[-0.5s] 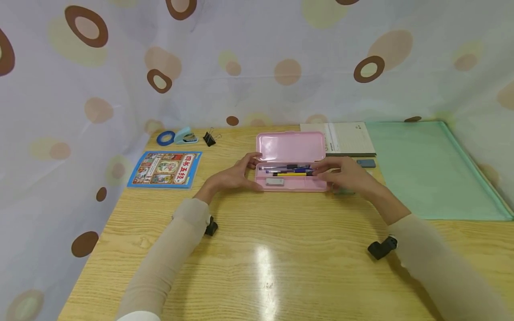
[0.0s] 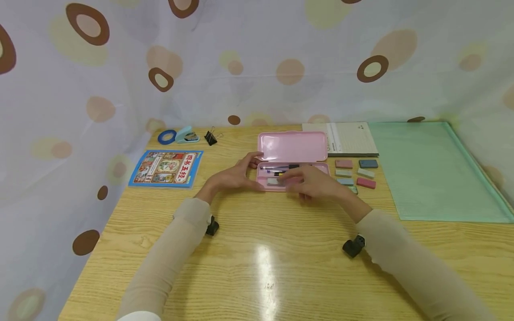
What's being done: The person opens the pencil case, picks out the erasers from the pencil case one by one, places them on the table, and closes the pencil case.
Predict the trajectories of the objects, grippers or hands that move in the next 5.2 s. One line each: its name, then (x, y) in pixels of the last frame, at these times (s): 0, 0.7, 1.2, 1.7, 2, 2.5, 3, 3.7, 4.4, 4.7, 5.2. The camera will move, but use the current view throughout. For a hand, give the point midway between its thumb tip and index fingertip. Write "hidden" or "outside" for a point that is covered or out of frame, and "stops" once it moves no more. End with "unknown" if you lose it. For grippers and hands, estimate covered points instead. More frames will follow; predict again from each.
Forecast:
white eraser: (275, 182) (276, 183) (275, 183) (304, 173) (332, 172) (369, 182) (371, 195) stops
right hand: (287, 183) (288, 181) (286, 181) (314, 172) (341, 170) (377, 180) (380, 189) (377, 178) (338, 137) (334, 132) (322, 140)

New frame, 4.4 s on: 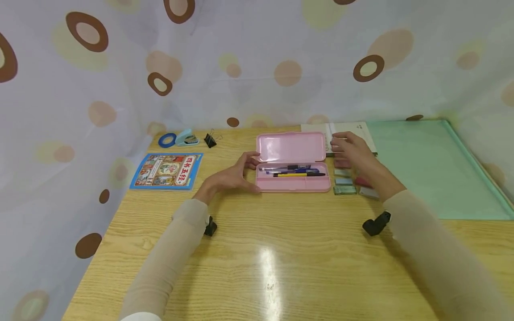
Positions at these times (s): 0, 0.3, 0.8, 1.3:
right hand: (336, 137) (332, 132) (319, 140) (301, 175)

